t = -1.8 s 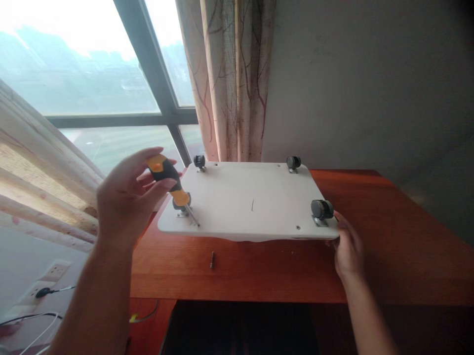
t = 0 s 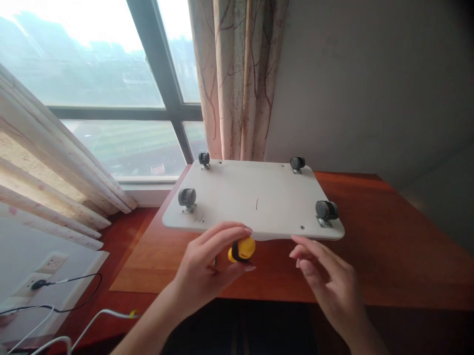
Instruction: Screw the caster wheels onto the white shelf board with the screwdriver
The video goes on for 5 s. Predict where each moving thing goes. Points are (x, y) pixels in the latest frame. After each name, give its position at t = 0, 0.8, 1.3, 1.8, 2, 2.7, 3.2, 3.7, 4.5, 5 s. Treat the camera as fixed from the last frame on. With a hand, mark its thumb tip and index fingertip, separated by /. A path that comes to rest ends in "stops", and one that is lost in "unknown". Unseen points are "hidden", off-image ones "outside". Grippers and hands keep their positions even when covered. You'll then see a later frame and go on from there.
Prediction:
yellow and black screwdriver: (241, 250) (267, 255) (268, 258) (281, 241) (290, 225) (247, 110) (231, 117) (228, 117) (220, 122) (222, 126)
metal screw: (216, 257) (216, 257) (220, 258) (223, 259) (227, 259) (221, 159) stops
left hand: (251, 266)/(252, 237) (206, 255)/(225, 245) (217, 260)/(220, 264) (229, 262)/(229, 260) (235, 265)/(237, 260) (224, 162)/(224, 161) (222, 162)/(222, 161) (219, 162)/(222, 162) (221, 158)/(220, 158) (224, 144)/(220, 127)
right hand: (301, 261)/(292, 241) (271, 265)/(272, 237) (271, 259)/(271, 233) (282, 237)/(283, 216) (296, 220)/(296, 197) (245, 86)/(256, 92) (225, 102)/(238, 106) (217, 109)/(231, 107) (212, 112)/(221, 109) (205, 114)/(218, 113)

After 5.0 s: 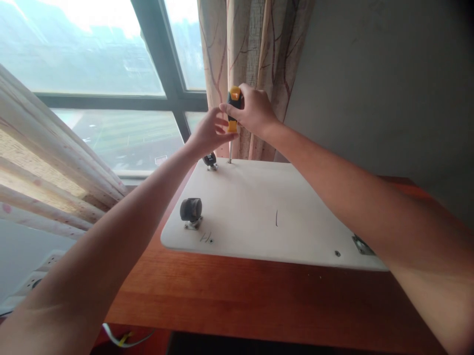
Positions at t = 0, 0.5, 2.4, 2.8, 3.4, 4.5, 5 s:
yellow and black screwdriver: (233, 118) (224, 118) (225, 122) stops
left hand: (235, 140)/(230, 119) (227, 117)/(227, 94) (229, 99)/(228, 97) (231, 99)/(230, 99) (235, 109)/(236, 97) (227, 117)/(227, 100) (231, 123)/(233, 106)
right hand: (213, 102)/(230, 101) (302, 121)/(297, 132) (364, 223)/(353, 225) (361, 225)/(353, 227) (361, 224)/(354, 227) (359, 226)/(351, 226) (359, 228)/(353, 227)

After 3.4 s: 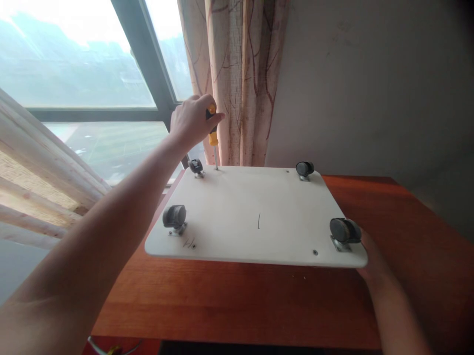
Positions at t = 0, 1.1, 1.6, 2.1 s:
left hand: (218, 120)/(219, 110) (212, 128)/(211, 112) (215, 133)/(218, 117) (223, 127)/(219, 118)

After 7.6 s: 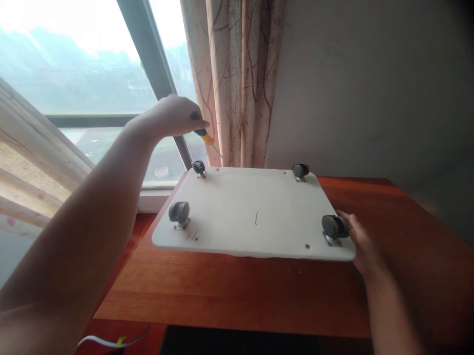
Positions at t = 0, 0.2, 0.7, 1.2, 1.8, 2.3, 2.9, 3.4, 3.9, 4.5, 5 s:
yellow and black screwdriver: (204, 135) (215, 137) (347, 283) (374, 251) (350, 269) (355, 280) stops
white shelf board with casters: (253, 212) (252, 212) (252, 212) (252, 212) (252, 212) (252, 212) (252, 212) (254, 193) (254, 224) stops
left hand: (207, 127)/(196, 128) (208, 129)/(204, 129) (338, 332)/(335, 284) (222, 283)/(235, 275) (173, 269)/(179, 266) (164, 221)/(168, 217) (183, 194)/(189, 197) (165, 193)/(171, 188) (164, 209)/(168, 199) (182, 218)/(183, 210) (175, 214)/(178, 204)
right hand: (351, 215)/(336, 216) (383, 224)/(374, 217) (345, 284)/(315, 264) (364, 257)/(369, 251) (346, 259)/(349, 250) (348, 247)/(347, 231) (324, 206)/(317, 206) (345, 208)/(341, 198) (338, 221)/(328, 208) (332, 221)/(320, 207) (341, 221)/(334, 208)

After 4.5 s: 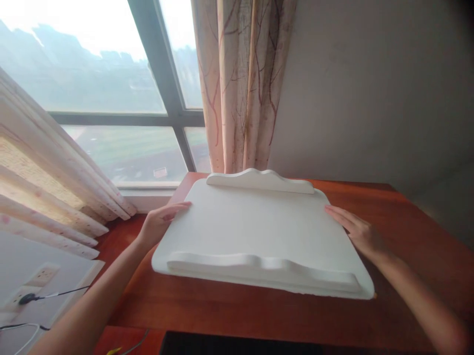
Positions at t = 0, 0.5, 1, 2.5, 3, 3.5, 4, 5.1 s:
yellow and black screwdriver: (375, 295) (375, 295) (375, 295) (375, 295) (357, 277) (408, 259) (318, 198) (354, 204)
white shelf board with casters: (258, 231) (258, 227) (258, 225) (281, 204) (286, 205) (286, 206) (287, 208) (298, 208)
left hand: (185, 219)/(186, 210) (179, 214)/(181, 204) (177, 221)/(180, 211) (210, 200)/(216, 194) (212, 202)/(218, 195) (213, 203)/(219, 196) (213, 204)/(219, 197) (223, 201)/(230, 198)
right hand: (337, 224)/(324, 210) (346, 225)/(338, 212) (344, 236)/(336, 228) (368, 226)/(361, 220) (350, 260)/(349, 255) (411, 252)/(410, 241) (323, 197)/(322, 193) (379, 227)/(375, 219)

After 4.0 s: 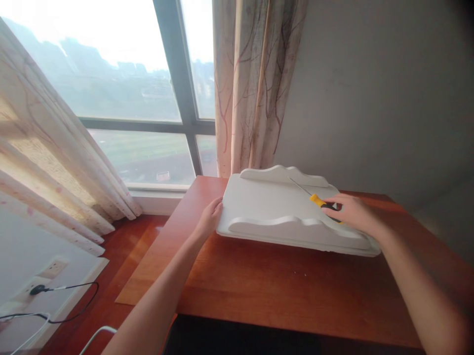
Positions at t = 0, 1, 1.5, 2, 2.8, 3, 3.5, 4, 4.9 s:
yellow and black screwdriver: (318, 201) (351, 208) stops
white shelf board with casters: (290, 210) (301, 211) (325, 208) (332, 210) stops
left hand: (224, 204)/(228, 198) (233, 202)/(239, 200) (259, 200)/(262, 199) (265, 201)/(268, 201) (257, 246)/(253, 264) (258, 250)/(250, 267) stops
right hand: (324, 202)/(323, 198) (376, 233)/(373, 226) (402, 229)/(398, 223) (412, 227)/(418, 227) (262, 253)/(263, 271) (258, 258)/(261, 276) stops

